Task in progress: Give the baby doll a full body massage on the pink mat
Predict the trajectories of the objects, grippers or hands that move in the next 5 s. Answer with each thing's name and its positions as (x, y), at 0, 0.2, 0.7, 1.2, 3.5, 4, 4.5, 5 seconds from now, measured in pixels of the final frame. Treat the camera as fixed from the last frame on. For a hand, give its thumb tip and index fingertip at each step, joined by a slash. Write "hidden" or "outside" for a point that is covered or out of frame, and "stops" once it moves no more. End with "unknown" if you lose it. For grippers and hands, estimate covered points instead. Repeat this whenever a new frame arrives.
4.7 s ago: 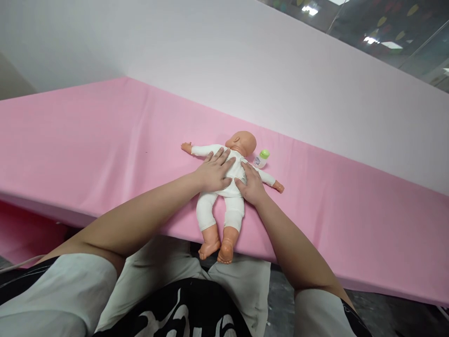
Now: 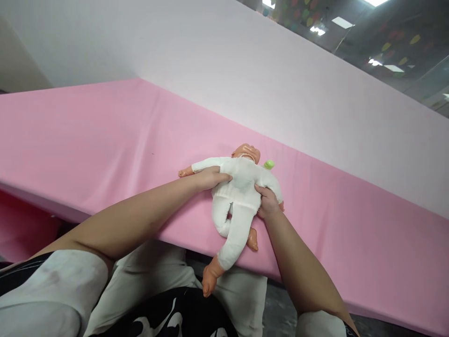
baby doll in white suit: (238, 189) (238, 186) (238, 187) (239, 181) (230, 196) stops
left hand: (234, 177)/(231, 178) (233, 177)/(223, 180) (220, 195)/(231, 188) (224, 197)/(235, 179) (244, 152)/(241, 146) stops
right hand: (253, 185)/(249, 179) (252, 182)/(252, 188) (252, 194)/(244, 186) (244, 205)/(244, 189) (248, 153)/(251, 154) (248, 156)/(251, 153) (250, 154)/(251, 155) (247, 156)/(251, 152)

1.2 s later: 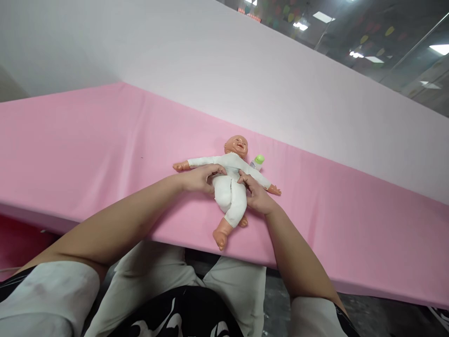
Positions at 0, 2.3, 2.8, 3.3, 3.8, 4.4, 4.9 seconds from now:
baby doll in white suit: (231, 178) (224, 194) stops
left hand: (217, 194)/(227, 176) (234, 149)/(231, 144) (230, 149)/(230, 144) (230, 149)/(230, 144) (231, 149)/(228, 143) (230, 148)/(229, 143) (232, 151)/(229, 144)
right hand: (237, 200)/(236, 184) (238, 150)/(241, 151) (238, 153)/(242, 150) (241, 150)/(242, 151) (238, 153)/(242, 149) (241, 151)/(241, 150) unknown

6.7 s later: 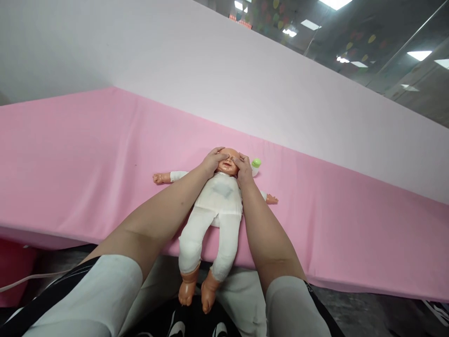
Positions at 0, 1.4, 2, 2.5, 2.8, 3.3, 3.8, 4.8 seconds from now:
left hand: (229, 155)/(226, 149) (225, 151)/(225, 149) (226, 167)/(223, 155) (224, 162)/(223, 153) (221, 158)/(222, 152) (227, 163)/(221, 151) (220, 156)/(220, 151) unknown
right hand: (234, 158)/(238, 153) (238, 156)/(237, 154) (227, 169)/(234, 161) (233, 163)/(235, 159) (239, 161)/(236, 160) (229, 163)/(235, 158) (238, 160)/(237, 157) (237, 161)/(235, 159)

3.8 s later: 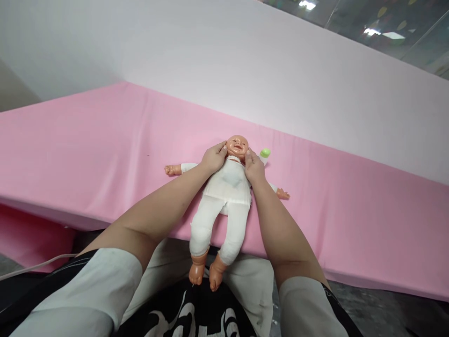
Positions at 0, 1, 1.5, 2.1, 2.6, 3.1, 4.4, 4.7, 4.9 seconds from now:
right hand: (246, 150)/(246, 148) (246, 151)/(244, 149) (239, 154)/(247, 148) (238, 153)/(246, 148) (243, 153)/(248, 146) (237, 155)/(245, 149) (245, 153)/(246, 149) (255, 154)/(252, 153) (264, 156)/(265, 148)

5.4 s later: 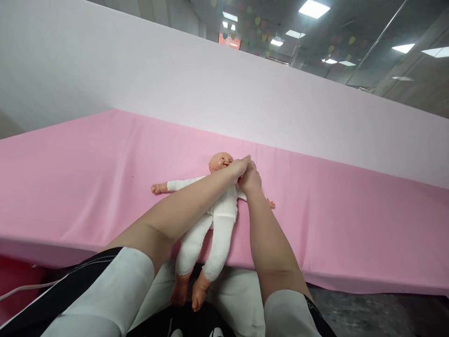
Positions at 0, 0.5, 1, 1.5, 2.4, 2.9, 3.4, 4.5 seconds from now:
left hand: (254, 153)/(251, 161) (227, 154)/(235, 159) (189, 145)/(210, 147) (200, 150)/(222, 153) (203, 152)/(228, 157) (184, 145)/(208, 147) (196, 148)/(218, 152) (211, 181)/(213, 180)
right hand: (240, 177)/(244, 162) (242, 173)/(245, 160) (193, 188)/(196, 166) (190, 192)/(198, 163) (191, 191)/(201, 162) (184, 201)/(190, 173) (195, 190)/(201, 166) (211, 215)/(208, 194)

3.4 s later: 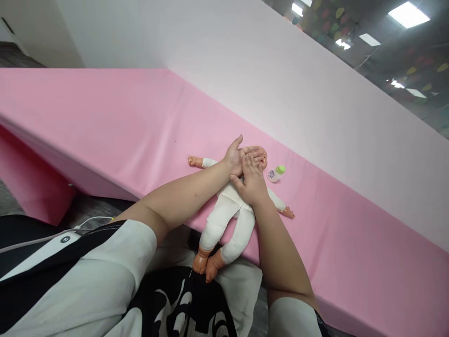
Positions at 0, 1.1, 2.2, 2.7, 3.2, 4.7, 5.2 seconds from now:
left hand: (242, 136)/(260, 146) (243, 171)/(242, 171) (248, 186)/(254, 179) (239, 170)/(240, 172) (246, 190)/(251, 190) (242, 173)/(244, 170) (247, 218)/(261, 207)
right hand: (230, 175)/(241, 154) (238, 204)/(238, 183) (261, 187)/(258, 178) (223, 227)/(219, 201) (259, 185)/(255, 177) (243, 195)/(243, 177) (263, 185)/(258, 181)

